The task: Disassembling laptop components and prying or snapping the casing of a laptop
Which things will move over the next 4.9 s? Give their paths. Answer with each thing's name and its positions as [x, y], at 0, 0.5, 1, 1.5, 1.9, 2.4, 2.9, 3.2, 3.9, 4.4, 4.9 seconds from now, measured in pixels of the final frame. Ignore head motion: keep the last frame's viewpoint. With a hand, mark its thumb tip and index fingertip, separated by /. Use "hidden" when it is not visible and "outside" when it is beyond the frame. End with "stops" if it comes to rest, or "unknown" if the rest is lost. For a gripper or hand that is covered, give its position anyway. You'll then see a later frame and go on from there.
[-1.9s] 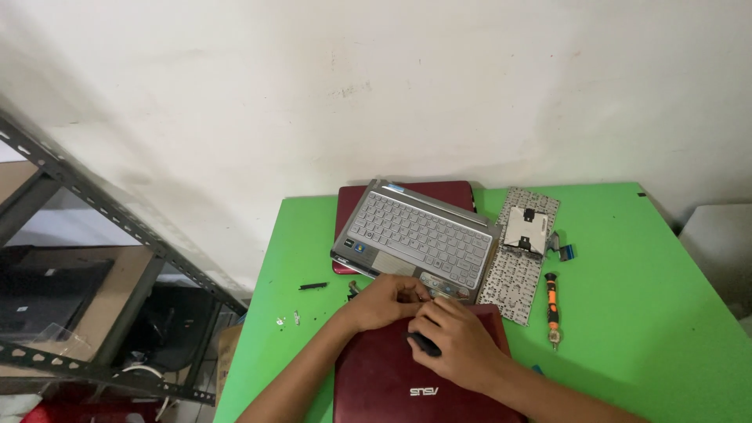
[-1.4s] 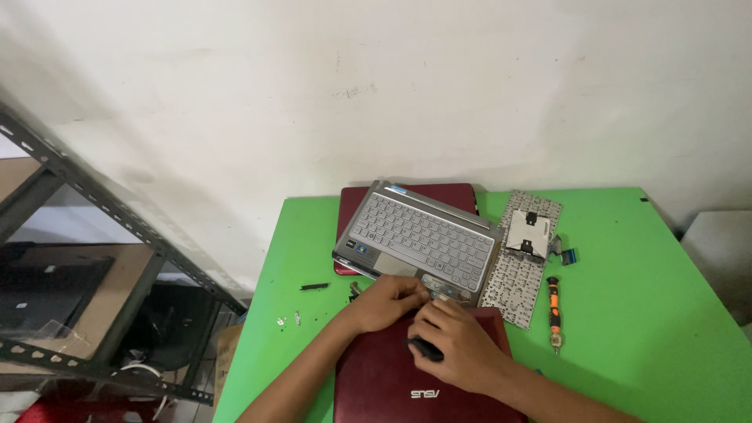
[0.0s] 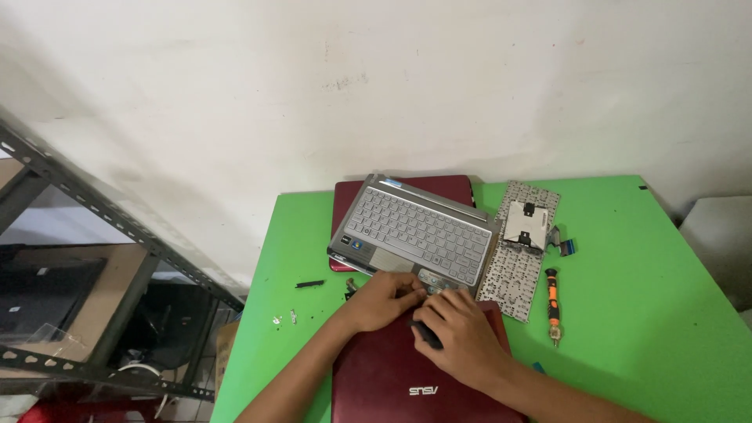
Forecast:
small black hand tool: [427, 335] [428, 338] [429, 336] [423, 348] [426, 379] [420, 363] [422, 347] [422, 369] [436, 368] [435, 362] [441, 322]
left hand: [424, 293]/[422, 303] [424, 294]/[422, 302] [425, 294]/[423, 302] [425, 294]/[422, 303] [425, 294]/[422, 302] [424, 294]/[423, 301] [425, 296]/[423, 303] [426, 296]/[422, 304] [424, 305]/[402, 307] stops
right hand: [412, 329]/[415, 322] [414, 333]/[419, 326] [417, 328]/[424, 325] [411, 344]/[416, 337] [403, 376]/[411, 370] [401, 358]/[407, 352] [403, 346]/[410, 341] [402, 364]/[408, 359] [414, 370]/[420, 363] [415, 361]/[419, 357] [425, 317]/[430, 309]

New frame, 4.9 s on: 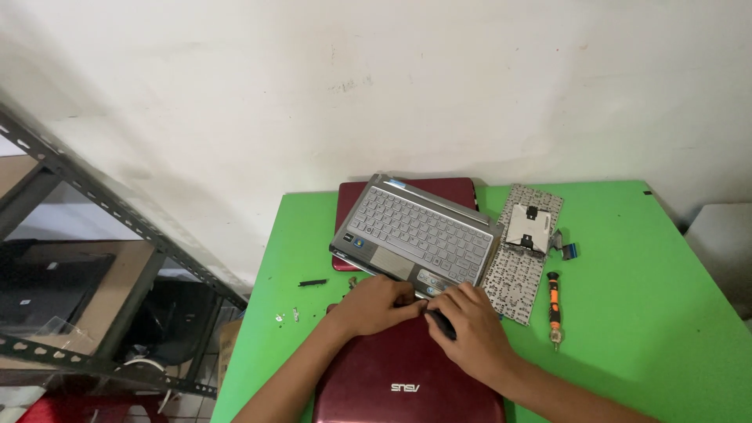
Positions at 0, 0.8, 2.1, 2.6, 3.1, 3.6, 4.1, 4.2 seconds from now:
maroon ASUS laptop lid: [408, 369] [407, 369] [409, 367] [407, 365] [408, 364] [409, 355] stops
small black hand tool: [442, 323] [435, 360] [471, 313] [476, 321] [493, 313] [501, 312] [500, 327] [503, 347]
left hand: [424, 305]/[403, 307] [425, 304]/[401, 309] [448, 301]/[446, 300] [453, 308]/[439, 314] [456, 308]/[435, 311] [452, 294]/[433, 299] stops
right hand: [426, 318]/[430, 310] [414, 358]/[422, 353] [455, 312]/[460, 303] [459, 326]/[461, 319] [472, 323]/[478, 320] [479, 324]/[487, 322] [481, 342]/[488, 341] [488, 367]/[492, 364]

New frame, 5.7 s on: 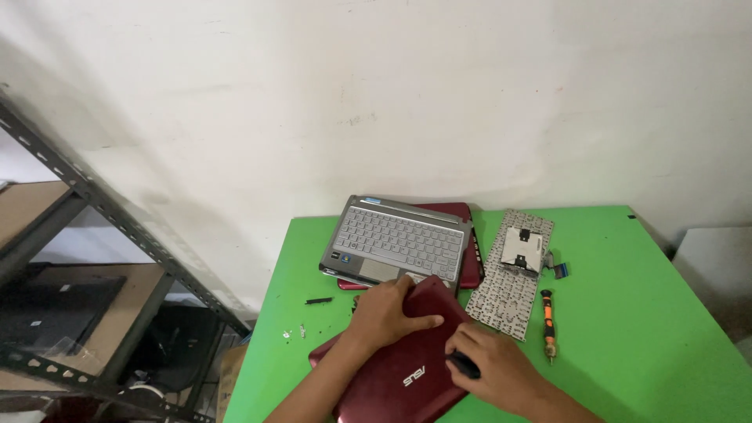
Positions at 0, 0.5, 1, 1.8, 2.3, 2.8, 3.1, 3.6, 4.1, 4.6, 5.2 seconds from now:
maroon ASUS laptop lid: [401, 358] [413, 357] [412, 360] [413, 360] [418, 355] [413, 358] [417, 359] [415, 360] [435, 347] [434, 354] [441, 352]
small black hand tool: [464, 364] [462, 352] [476, 333] [488, 325] [488, 326] [488, 327] [451, 397] [482, 332] [474, 344] [468, 342] [411, 373]
left hand: [443, 321]/[406, 301] [449, 312]/[412, 298] [447, 315]/[411, 301] [448, 314]/[413, 300] [448, 314]/[413, 299] [448, 314]/[414, 301] [448, 313]/[414, 302] [429, 314]/[422, 300] [431, 296]/[421, 292] [429, 311]/[438, 294] [428, 309]/[438, 300]
right hand: [450, 363]/[450, 356] [447, 352]/[449, 347] [460, 333]/[462, 326] [474, 328]/[477, 320] [423, 421]/[427, 414] [475, 329]/[480, 321] [438, 389]/[437, 385] [470, 337]/[474, 329] [459, 343]/[464, 339] [449, 339]/[451, 331] [391, 372]/[400, 367]

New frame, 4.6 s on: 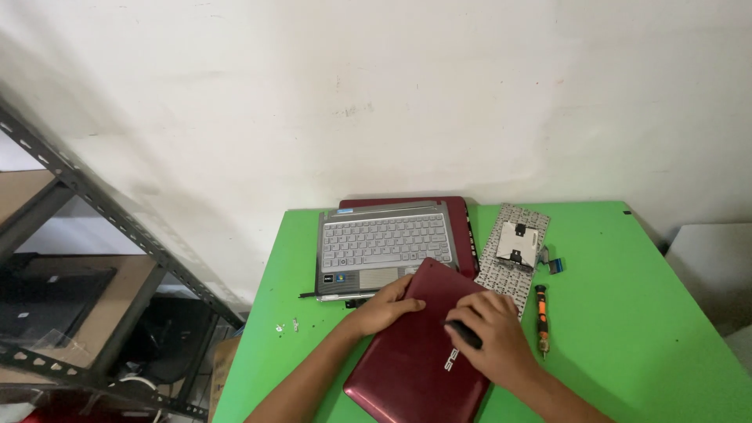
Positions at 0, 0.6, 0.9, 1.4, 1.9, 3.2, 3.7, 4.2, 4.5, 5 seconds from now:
small black hand tool: [464, 334] [408, 364] [407, 341] [398, 355] [392, 405] [481, 398] [482, 380] [430, 399] hidden hidden
right hand: [445, 330]/[448, 322] [388, 363]/[396, 358] [395, 331]/[400, 325] [382, 353]/[381, 343] [369, 414]/[377, 398] [463, 409]/[452, 405] [469, 391]/[451, 376] [420, 412]/[401, 397] [361, 401]/[349, 388] outside

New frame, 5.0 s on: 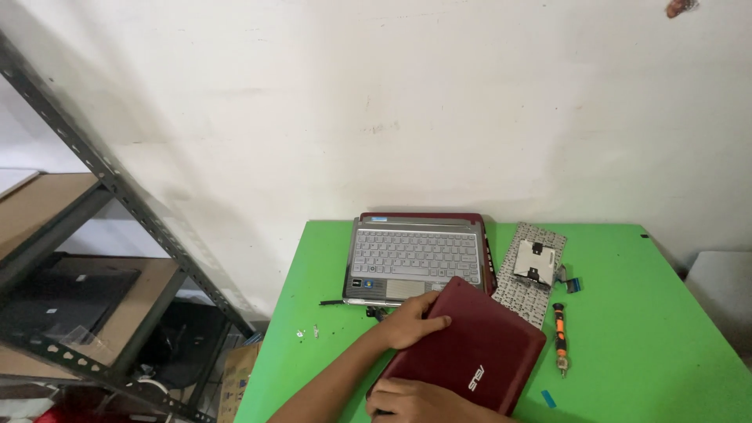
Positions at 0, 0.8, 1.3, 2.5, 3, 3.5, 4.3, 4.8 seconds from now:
small black hand tool: hidden hidden hidden [443, 340] [457, 328] [458, 332] [468, 315] [490, 300]
right hand: outside outside [433, 418]/[430, 418] [435, 347]/[433, 342] [450, 336]/[443, 329] [450, 335]/[442, 327] [457, 320]/[460, 318] [476, 307]/[474, 305]

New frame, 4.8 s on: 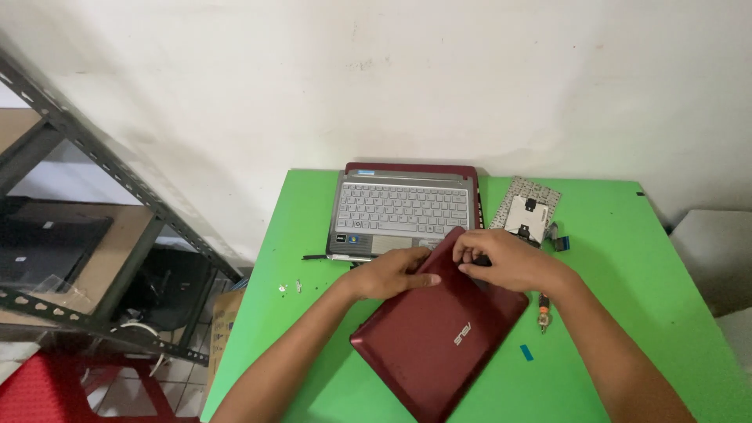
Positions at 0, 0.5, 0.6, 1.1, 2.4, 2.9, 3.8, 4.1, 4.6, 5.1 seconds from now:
maroon ASUS laptop lid: [439, 321] [448, 284] [448, 285] [451, 287] [455, 284] [457, 286] stops
small black hand tool: [479, 261] [472, 260] [469, 260] [468, 263] [411, 270] [395, 306] [430, 276] [387, 315] [452, 272] [395, 315]
left hand: [444, 279]/[443, 267] [455, 246]/[455, 227] [451, 247]/[454, 230] [421, 263]/[428, 251] [379, 234]/[396, 230] [387, 240]/[399, 233] stops
right hand: [464, 268]/[462, 265] [455, 255]/[458, 244] [455, 258]/[456, 243] [457, 259]/[456, 246] [414, 286]/[402, 273] [401, 319]/[390, 309] [429, 291]/[421, 274] [394, 327]/[385, 318] [448, 276]/[442, 262] [402, 327]/[392, 315]

